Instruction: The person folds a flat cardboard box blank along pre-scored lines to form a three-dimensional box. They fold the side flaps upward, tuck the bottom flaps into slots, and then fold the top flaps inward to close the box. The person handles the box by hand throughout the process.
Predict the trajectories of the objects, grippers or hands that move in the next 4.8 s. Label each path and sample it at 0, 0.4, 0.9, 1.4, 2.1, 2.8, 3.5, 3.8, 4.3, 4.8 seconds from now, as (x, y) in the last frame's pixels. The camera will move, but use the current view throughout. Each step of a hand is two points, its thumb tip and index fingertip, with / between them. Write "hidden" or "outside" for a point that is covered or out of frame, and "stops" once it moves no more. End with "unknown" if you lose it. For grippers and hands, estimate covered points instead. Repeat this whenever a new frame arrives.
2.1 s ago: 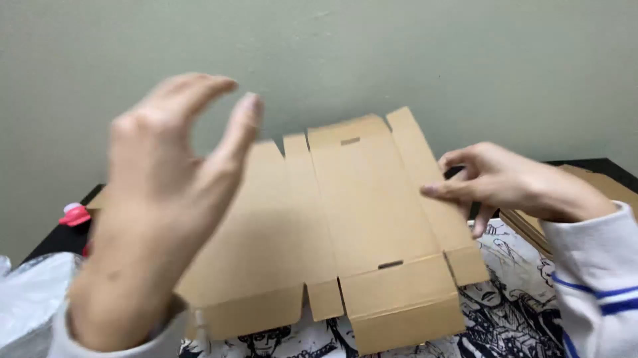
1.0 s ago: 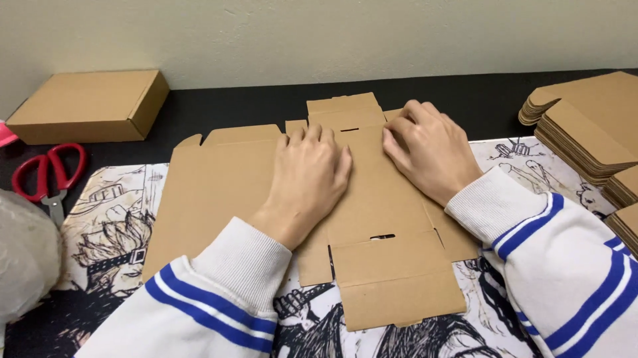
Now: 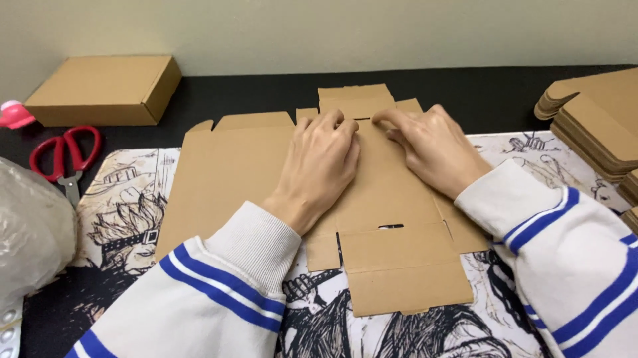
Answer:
left hand: (345, 138)/(353, 131) (319, 128)/(357, 105) (323, 142)/(335, 159) (326, 142)/(337, 159) (324, 143)/(339, 143) (324, 144)/(337, 148) (359, 142)/(347, 117) stops
right hand: (391, 130)/(378, 119) (411, 115)/(420, 50) (453, 127)/(423, 106) (446, 130)/(428, 122) (433, 132)/(427, 132) (402, 123)/(401, 120) (398, 126)/(413, 126) (398, 118)/(417, 124) (393, 112)/(407, 120) (397, 108)/(409, 125)

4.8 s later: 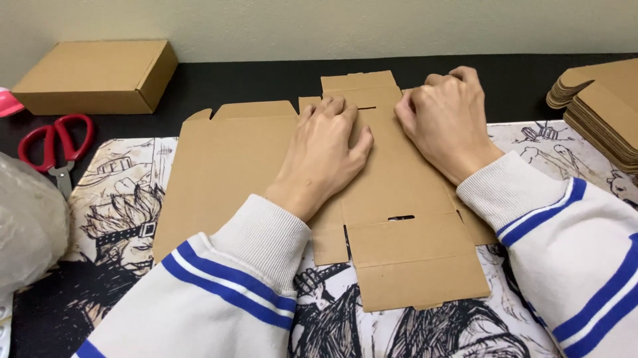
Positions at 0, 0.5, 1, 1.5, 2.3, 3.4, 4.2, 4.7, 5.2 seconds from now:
left hand: (366, 129)/(355, 109) (365, 130)/(354, 109) (362, 131)/(354, 117) (363, 129)/(353, 121) (364, 124)/(354, 110) (368, 121)/(364, 94) (369, 120)/(358, 96) (362, 119)/(345, 134) (360, 122)/(349, 137)
right hand: (406, 96)/(417, 114) (407, 91)/(414, 112) (402, 90)/(407, 107) (375, 108)/(383, 103) (377, 106)/(366, 90) (373, 108)/(369, 105) (374, 100)/(388, 119) (379, 96)/(391, 112) (380, 98)/(393, 112)

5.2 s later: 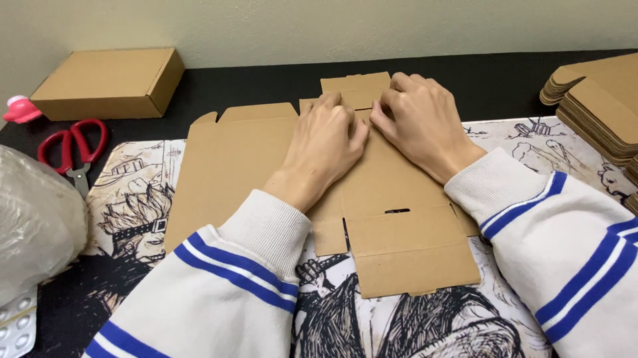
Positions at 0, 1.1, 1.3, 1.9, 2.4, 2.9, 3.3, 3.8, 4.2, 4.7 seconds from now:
left hand: (358, 124)/(348, 139) (369, 121)/(360, 102) (377, 123)/(370, 105) (397, 150)/(391, 114) (404, 152)/(406, 125) (439, 173)/(404, 119) (438, 184)/(409, 121) (437, 183)/(407, 121) (430, 168)/(407, 121) (417, 154)/(407, 125)
right hand: (376, 100)/(389, 114) (371, 114)/(381, 120) (372, 120)/(381, 128) (408, 130)/(405, 126) (418, 155)/(402, 115) (448, 207)/(401, 116) (470, 214)/(405, 115) (467, 209)/(406, 118) (448, 206)/(404, 115) (432, 186)/(399, 117)

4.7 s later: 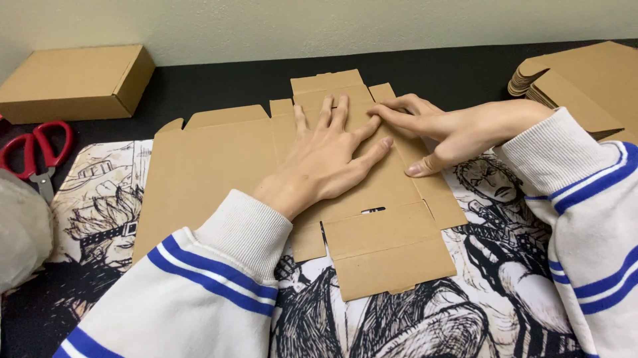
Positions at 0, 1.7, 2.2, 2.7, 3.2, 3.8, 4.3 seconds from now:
left hand: (390, 142)/(381, 116) (393, 158)/(393, 127) (392, 153)/(391, 124) (391, 154)/(392, 126) (394, 156)/(392, 132) (337, 221)/(342, 130) (355, 214)/(355, 121)

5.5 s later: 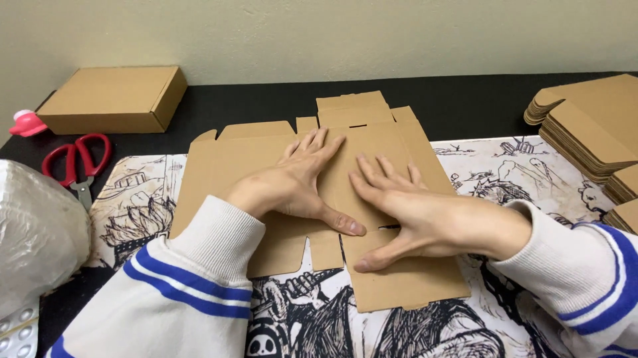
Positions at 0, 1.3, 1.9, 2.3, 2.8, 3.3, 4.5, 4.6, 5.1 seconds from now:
flat brown cardboard box blank: (319, 193) (388, 209) (388, 207) (388, 203) (390, 197) (410, 203) (413, 191) stops
left hand: (357, 235)/(340, 133) (440, 255)/(401, 152) (430, 203)/(405, 141) (414, 210)/(408, 154) (370, 182)/(357, 138) (371, 176)/(363, 141) (337, 152)/(344, 135) (337, 153)/(343, 134) (327, 149)/(340, 136)
right hand: (362, 270)/(353, 168) (419, 124)/(417, 133) (383, 127)/(401, 142) (371, 131)/(384, 137) (374, 142)/(388, 144) (384, 140)/(392, 147) (368, 125)/(390, 145) (369, 121)/(388, 139) (351, 128)/(367, 149)

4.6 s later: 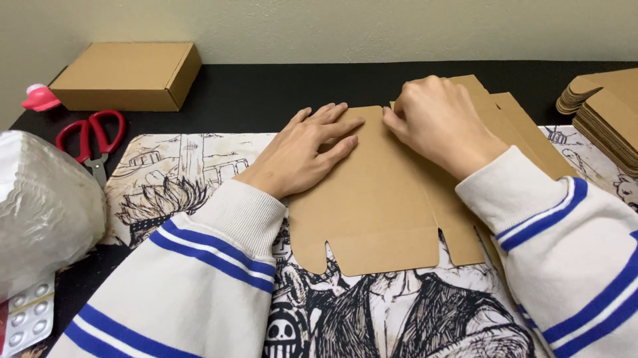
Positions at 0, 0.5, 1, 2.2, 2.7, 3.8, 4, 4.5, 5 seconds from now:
left hand: (357, 139)/(363, 120) (346, 134)/(360, 121) (311, 119)/(332, 87) (304, 110)/(306, 89) (304, 112)/(303, 88) (303, 177)/(296, 129) (300, 178)/(283, 158) (295, 181)/(287, 164) (302, 218)/(298, 148)
right hand: (390, 107)/(408, 127) (370, 114)/(386, 136) (341, 121)/(360, 141) (316, 211)/(306, 138) (293, 242)/(308, 134) (290, 212)/(339, 192) (289, 220)/(304, 164) (290, 247)/(290, 148) (323, 233)/(301, 157)

